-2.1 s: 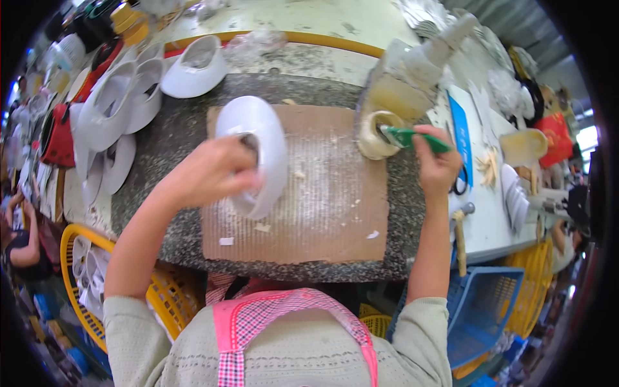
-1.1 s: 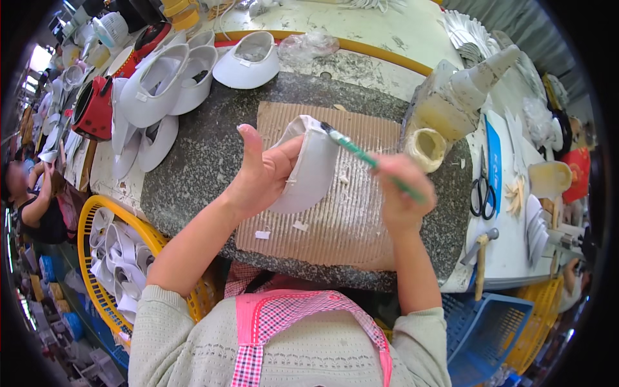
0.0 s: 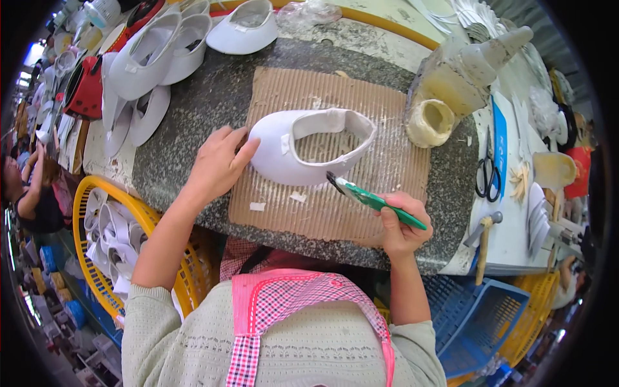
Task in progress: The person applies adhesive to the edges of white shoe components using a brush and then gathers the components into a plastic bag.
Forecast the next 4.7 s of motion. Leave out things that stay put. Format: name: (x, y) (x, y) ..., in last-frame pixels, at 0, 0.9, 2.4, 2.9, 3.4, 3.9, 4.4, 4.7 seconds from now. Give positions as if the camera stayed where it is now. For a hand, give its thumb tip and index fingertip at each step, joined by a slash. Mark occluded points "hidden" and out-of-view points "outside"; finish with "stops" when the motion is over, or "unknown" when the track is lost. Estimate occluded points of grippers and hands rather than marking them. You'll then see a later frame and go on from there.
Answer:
white shoe upper: (309, 146) (298, 141) (340, 108) (346, 108) (361, 130) (331, 141) (338, 117) (338, 117)
green glue brush: (377, 201) (362, 172) (459, 141) (373, 170) (351, 182) (356, 183) (426, 194) (379, 126)
left hand: (255, 145)/(246, 134) (248, 156)/(244, 153) (304, 104)/(318, 89) (324, 68)/(346, 57) (334, 121)/(358, 117) (306, 124)/(332, 119) (317, 188)/(320, 178) (312, 197)/(315, 183)
right hand: (379, 207)/(385, 198) (372, 183)/(369, 165) (470, 151)/(475, 141) (385, 182)/(383, 170) (360, 192)/(354, 184) (361, 188)/(355, 179) (448, 181)/(442, 169) (389, 120)/(388, 112)

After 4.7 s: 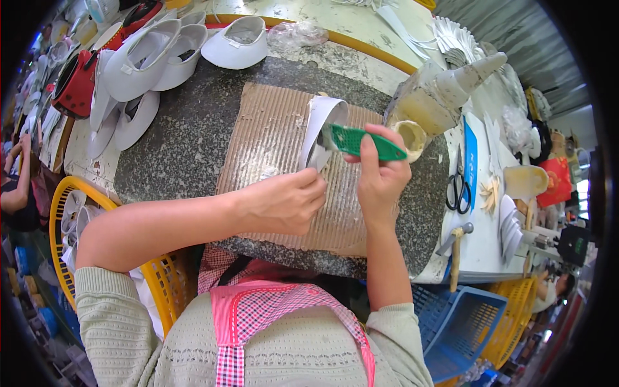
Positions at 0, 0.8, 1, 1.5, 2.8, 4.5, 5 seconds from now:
white shoe upper: (321, 134) (291, 147) (289, 150) (286, 151) (279, 154) (238, 3) (231, 6)
green glue brush: (360, 143) (326, 162) (319, 122) (432, 151) (270, 165) (340, 222) (384, 214)
left hand: (293, 208)/(296, 195) (278, 214)/(286, 199) (272, 211)/(280, 200) (272, 205)/(290, 184) (262, 217)/(269, 207) (212, 17)/(205, 7) (320, 146)/(328, 107)
right hand: (369, 138)/(368, 130) (335, 147)/(334, 145) (323, 120)/(326, 116) (432, 146)/(431, 141) (292, 169)/(282, 165) (355, 216)/(350, 208) (398, 207)/(393, 193)

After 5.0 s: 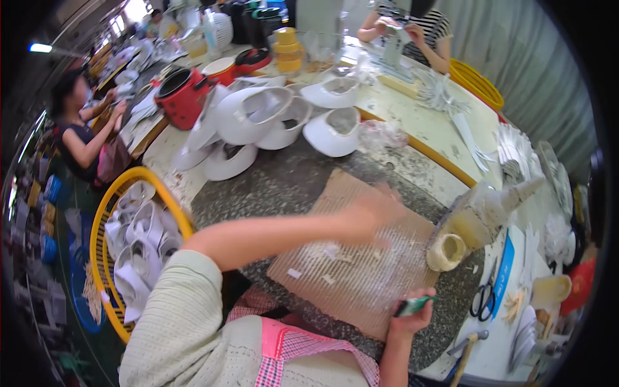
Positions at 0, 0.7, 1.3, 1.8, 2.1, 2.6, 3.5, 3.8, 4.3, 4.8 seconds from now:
green glue brush: (413, 306) (427, 295) (424, 286) (433, 295) (463, 287) (463, 252) stops
left hand: (378, 238)/(393, 208) (318, 176)/(375, 192) (294, 307)/(327, 288) (366, 261)/(389, 265) (310, 255)/(318, 230) (312, 261)/(327, 242) outside/(410, 384) (416, 358)/(443, 320) (347, 336)/(378, 312) (297, 259)/(300, 222)
right hand: (426, 303)/(426, 290) (441, 298)/(443, 287) (440, 294)/(441, 283) (448, 300)/(447, 290) (471, 290)/(475, 281) (508, 273)/(511, 270) outside/(427, 371) outside (398, 361)/(418, 354) (399, 333)/(420, 322)

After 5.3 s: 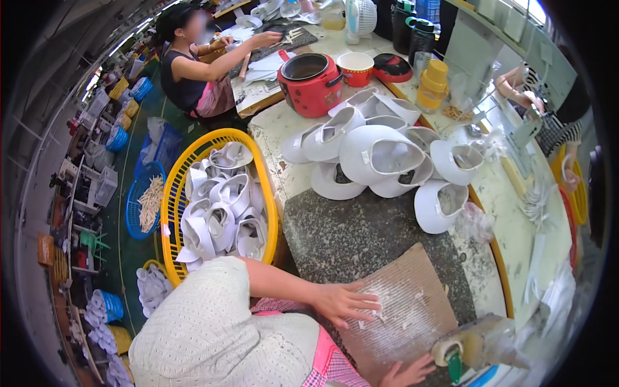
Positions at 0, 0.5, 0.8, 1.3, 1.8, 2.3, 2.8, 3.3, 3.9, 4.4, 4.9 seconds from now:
left hand: (347, 323)/(376, 308) (356, 332)/(384, 313) (342, 312)/(372, 291) (409, 337)/(417, 335) outside outside outside outside outside outside outside
right hand: (397, 360)/(421, 357) (358, 368)/(391, 366) outside outside outside outside outside outside outside outside outside

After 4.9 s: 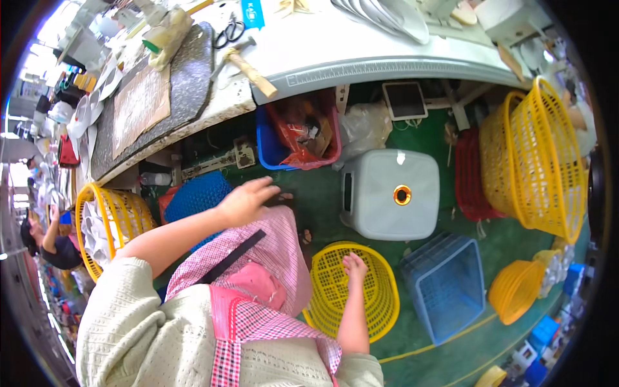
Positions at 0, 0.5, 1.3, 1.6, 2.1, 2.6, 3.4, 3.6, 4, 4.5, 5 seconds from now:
clear plastic bag of shoe parts: (364, 131) (364, 131) (364, 131) (364, 131) (364, 121) (441, 108) hidden outside outside outside (277, 26)
left hand: (262, 211)/(274, 188) (164, 187)/(158, 163) (230, 121)/(247, 109) (258, 145)/(275, 141) (260, 144)/(274, 140) (318, 102)/(342, 73) unknown
right hand: (349, 256)/(351, 252) (139, 249)/(135, 205) (316, 203)/(336, 196) (340, 153)/(356, 144) (376, 117)/(377, 116) (512, 104)/(503, 90) unknown

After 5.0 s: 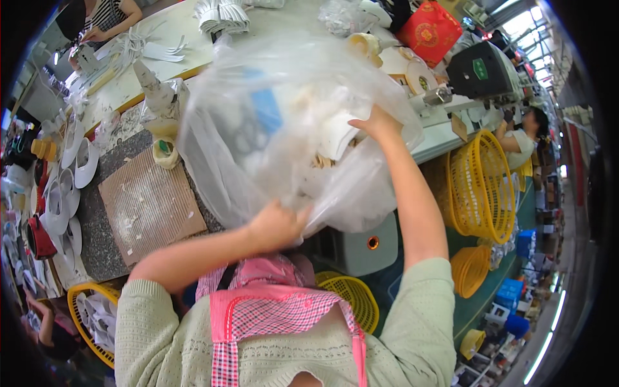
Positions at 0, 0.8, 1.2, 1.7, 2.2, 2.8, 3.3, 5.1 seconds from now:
clear plastic bag of shoe parts: (295, 135) (302, 132) (294, 144) (296, 154) (314, 145) (317, 135) (299, 136) (311, 148)
stack of white fabric pieces: (337, 135) (332, 120) (329, 114) (82, 144) (58, 196) (107, 160) (109, 151) (109, 151)
bunch of white fabric pieces with tan strips: hidden hidden hidden hidden (360, 150) (369, 137) (319, 165) (324, 202)
left hand: (290, 237)/(302, 211) (330, 146)/(340, 125) (301, 126)/(313, 110) (58, 168)/(56, 157) (60, 189)/(56, 177) (102, 180)/(107, 164) (261, 192)/(275, 178) (323, 163)/(330, 148)
right hand: (353, 118)/(369, 93) (353, 132)/(352, 107) (343, 160)/(339, 142) (357, 180)/(349, 164) (408, 138)/(398, 120) (389, 142)/(383, 126) (366, 146)/(357, 121) (372, 173)/(366, 156)

